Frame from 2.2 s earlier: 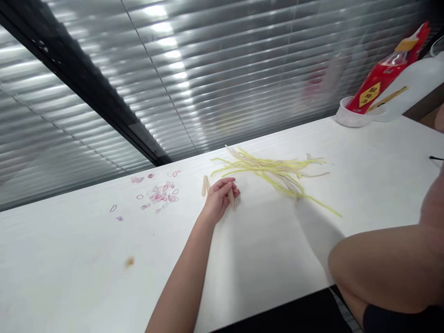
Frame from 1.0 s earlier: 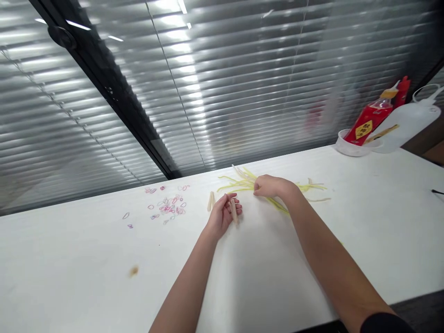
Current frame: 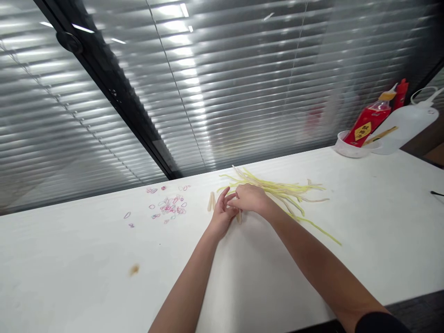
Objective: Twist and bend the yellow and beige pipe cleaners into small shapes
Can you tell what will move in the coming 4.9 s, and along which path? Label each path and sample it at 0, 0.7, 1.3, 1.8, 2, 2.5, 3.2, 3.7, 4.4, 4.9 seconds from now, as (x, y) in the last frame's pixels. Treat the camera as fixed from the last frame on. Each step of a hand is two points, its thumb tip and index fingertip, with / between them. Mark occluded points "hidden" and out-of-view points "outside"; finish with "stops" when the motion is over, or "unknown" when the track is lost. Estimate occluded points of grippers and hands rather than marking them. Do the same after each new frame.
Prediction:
folded beige pipe cleaner: (239, 216) (237, 204) (239, 208) (237, 202) (233, 203) (233, 200) (237, 200) (234, 199) (233, 198) (234, 195)
left hand: (241, 209)/(231, 188) (233, 198)/(243, 199) (240, 202)/(244, 210) (239, 203)/(241, 208) (235, 200)/(237, 203) (236, 201)/(238, 202) (241, 203)/(245, 208) (236, 200)/(241, 202) stops
right hand: (230, 203)/(237, 201) (239, 196)/(239, 196) (244, 198)/(241, 199) (242, 198)/(237, 195) (244, 194)/(238, 187) (233, 198)/(236, 198) (237, 196)/(240, 196) (232, 197)/(237, 197) (231, 193)/(234, 196) (230, 189)/(236, 192)

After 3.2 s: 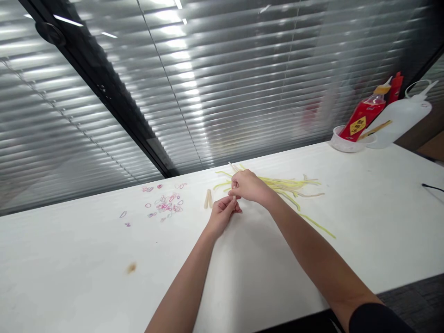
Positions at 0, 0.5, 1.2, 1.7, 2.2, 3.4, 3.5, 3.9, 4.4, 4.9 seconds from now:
folded beige pipe cleaner: (233, 197) (230, 196) (229, 195) (230, 192) (228, 191) (224, 193) (221, 197) (223, 195) (224, 197) (226, 189)
folded beige pipe cleaner: (208, 199) (208, 199) (208, 199) (208, 199) (208, 199) (212, 188) (215, 188) (221, 190) stops
left hand: (236, 200)/(241, 205) (232, 197)/(237, 199) (231, 196)/(235, 197) (231, 196)/(237, 197) (228, 196)/(231, 193) (213, 192)/(211, 186) (218, 193)/(215, 187) (221, 194)/(222, 187) (223, 195)/(223, 189) (225, 196)/(223, 196)
right hand: (233, 193)/(235, 193) (228, 194)/(233, 194) (227, 190)/(230, 193) (226, 186)/(232, 189) (225, 181)/(231, 185) (222, 188)/(226, 191) (220, 191)/(224, 194) (220, 190)/(224, 192) (219, 192)/(224, 190) (220, 189)/(222, 188)

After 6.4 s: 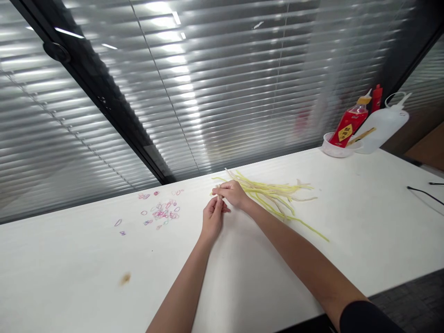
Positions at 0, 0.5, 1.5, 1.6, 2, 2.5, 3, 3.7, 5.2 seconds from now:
left hand: (222, 200)/(226, 205) (224, 200)/(227, 208) (222, 201)/(221, 210) (222, 200)/(222, 209) (224, 200)/(223, 212) (221, 199)/(223, 209) (217, 200)/(224, 208) (226, 202)/(231, 217) (122, 229)/(79, 219)
right hand: (213, 190)/(216, 197) (213, 189)/(214, 196) (213, 191)/(213, 198) (213, 190)/(214, 198) (218, 190)/(220, 197) (219, 189)/(218, 199) (216, 190)/(211, 200) (218, 192)/(218, 201) (238, 210)/(238, 210)

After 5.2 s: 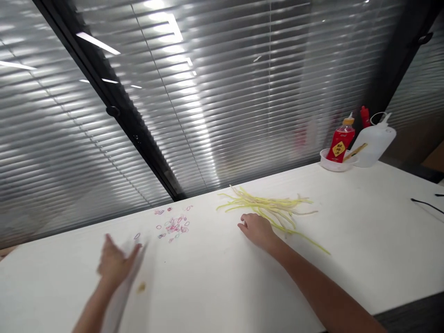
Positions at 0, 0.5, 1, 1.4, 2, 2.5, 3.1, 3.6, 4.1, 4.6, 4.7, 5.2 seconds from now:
yellow pipe cleaner: hidden hidden (248, 203) (190, 177) (197, 187) (203, 195) (210, 201) (210, 200) (210, 200) (207, 206) (206, 209) (219, 217)
left hand: (142, 240)/(110, 231) (238, 218)/(240, 207) (225, 209)/(226, 207) (158, 198)/(150, 196) (164, 202)/(159, 196) (173, 203)/(169, 199) (176, 205)/(175, 201) (178, 206)/(177, 202) (179, 209)/(178, 203) (171, 223)/(169, 217) (168, 226)/(166, 218) (171, 236)/(179, 232)
right hand: (242, 224)/(243, 224) (247, 215)/(246, 211) (257, 206)/(256, 204) (260, 199)/(258, 201) (251, 203)/(248, 205) (249, 205)/(248, 206) (246, 211)/(245, 216) (248, 206)/(247, 215) (249, 206)/(248, 214) (256, 198)/(253, 204) stops

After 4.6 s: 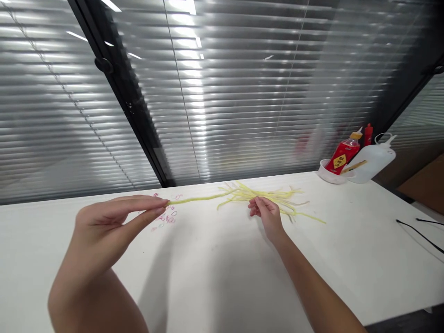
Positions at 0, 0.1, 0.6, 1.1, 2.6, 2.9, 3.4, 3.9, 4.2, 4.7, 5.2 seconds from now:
yellow pipe cleaner: (207, 198) (206, 202) (216, 212) (217, 205) (243, 181) (250, 187) (233, 173) (232, 198) (235, 202) (238, 206) (238, 219)
left hand: (162, 213)/(160, 205) (158, 216)/(157, 206) (160, 228)/(170, 225) (169, 227)/(173, 226) (209, 224)/(218, 227) (212, 230)/(221, 235) (207, 214)/(203, 198) (213, 210)/(207, 191) (217, 203)/(221, 206) (214, 210)/(214, 217) (216, 222)/(216, 235)
right hand: (255, 197)/(251, 203) (257, 196)/(252, 202) (255, 197)/(252, 203) (266, 193)/(264, 199) (249, 223)/(252, 224) (252, 225)/(254, 225) (262, 214)/(261, 223) (259, 217)/(261, 225) (263, 217)/(264, 227) (279, 208)/(274, 223) (279, 212)/(274, 223)

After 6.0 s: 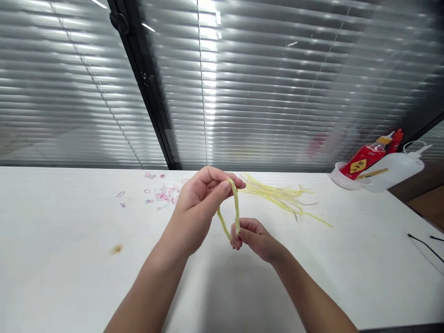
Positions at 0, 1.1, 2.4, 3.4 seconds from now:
yellow pipe cleaner: (232, 185) (230, 220) (228, 215) (231, 231)
left hand: (230, 181)/(232, 186) (226, 174)/(228, 179) (220, 169)/(218, 171) (225, 182)/(228, 181)
right hand: (236, 231)/(238, 241) (234, 228)/(236, 234) (234, 226)/(236, 233) (229, 246)/(236, 244)

